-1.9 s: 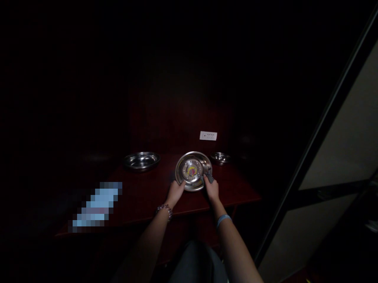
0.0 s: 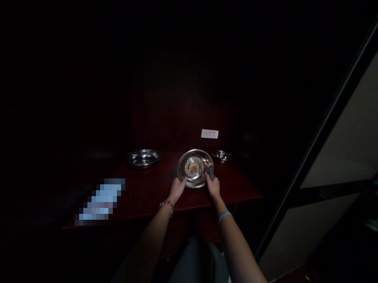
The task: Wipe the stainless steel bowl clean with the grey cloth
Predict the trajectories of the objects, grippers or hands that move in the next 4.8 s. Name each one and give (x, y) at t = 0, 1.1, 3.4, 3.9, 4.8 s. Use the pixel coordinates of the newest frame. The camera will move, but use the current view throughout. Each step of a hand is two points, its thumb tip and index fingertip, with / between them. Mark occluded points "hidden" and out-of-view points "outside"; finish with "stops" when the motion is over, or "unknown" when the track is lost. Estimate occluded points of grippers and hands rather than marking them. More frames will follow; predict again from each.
grey cloth: (211, 174) (211, 174) (209, 173) (221, 172) (200, 173)
right hand: (206, 174)/(204, 176) (206, 173)/(204, 177) (203, 174)/(203, 179) (221, 171)/(219, 175) (205, 179)/(203, 167)

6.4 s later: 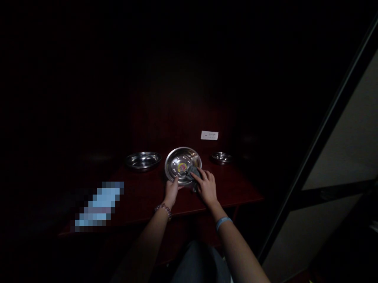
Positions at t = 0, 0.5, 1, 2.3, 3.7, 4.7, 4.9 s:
stainless steel bowl with colorful sticker: (182, 167) (187, 167) (192, 169) (191, 169) (189, 167) (196, 167) (197, 167)
grey cloth: (193, 174) (205, 168) (211, 167) (192, 178) (209, 172) stops
left hand: (179, 175)/(181, 174) (183, 178)/(182, 175) (185, 178)/(185, 178) (180, 174)/(183, 175) (182, 174)/(184, 174) (192, 179)/(188, 173) (196, 183)/(194, 176)
right hand: (199, 185)/(191, 173) (209, 180)/(209, 166) (211, 179)/(215, 165) (201, 182)/(194, 174) (210, 173)/(206, 174) (207, 175)/(202, 178) (207, 174)/(203, 176)

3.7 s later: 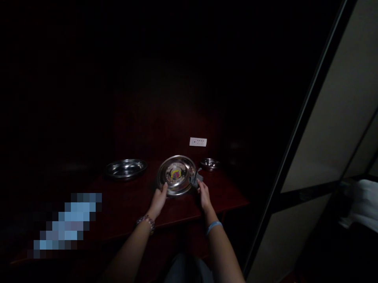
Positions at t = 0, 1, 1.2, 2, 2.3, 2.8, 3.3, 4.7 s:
stainless steel bowl with colorful sticker: (177, 175) (184, 174) stops
grey cloth: (197, 179) (196, 182) (196, 182) (196, 182) (192, 185) (194, 185) (199, 181) (193, 187)
left hand: (169, 182)/(171, 182) (179, 187)/(176, 181) (183, 191)/(181, 184) unknown
right hand: (198, 181)/(194, 181) (195, 182)/(190, 186) (195, 182)/(191, 184) (194, 182)/(191, 183) (192, 183)/(189, 187) (193, 183)/(189, 186) (196, 181)/(193, 180) (191, 185)/(189, 188)

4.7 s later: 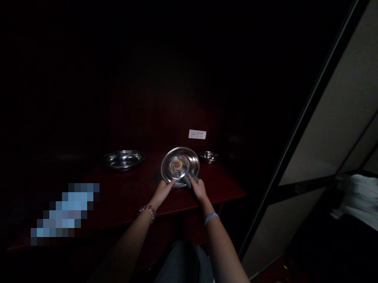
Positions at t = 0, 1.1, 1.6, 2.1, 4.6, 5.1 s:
left hand: (176, 179)/(175, 172) (179, 181)/(175, 171) (175, 179)/(173, 173) (175, 178)/(172, 171) (181, 183)/(180, 178) (179, 181)/(179, 182)

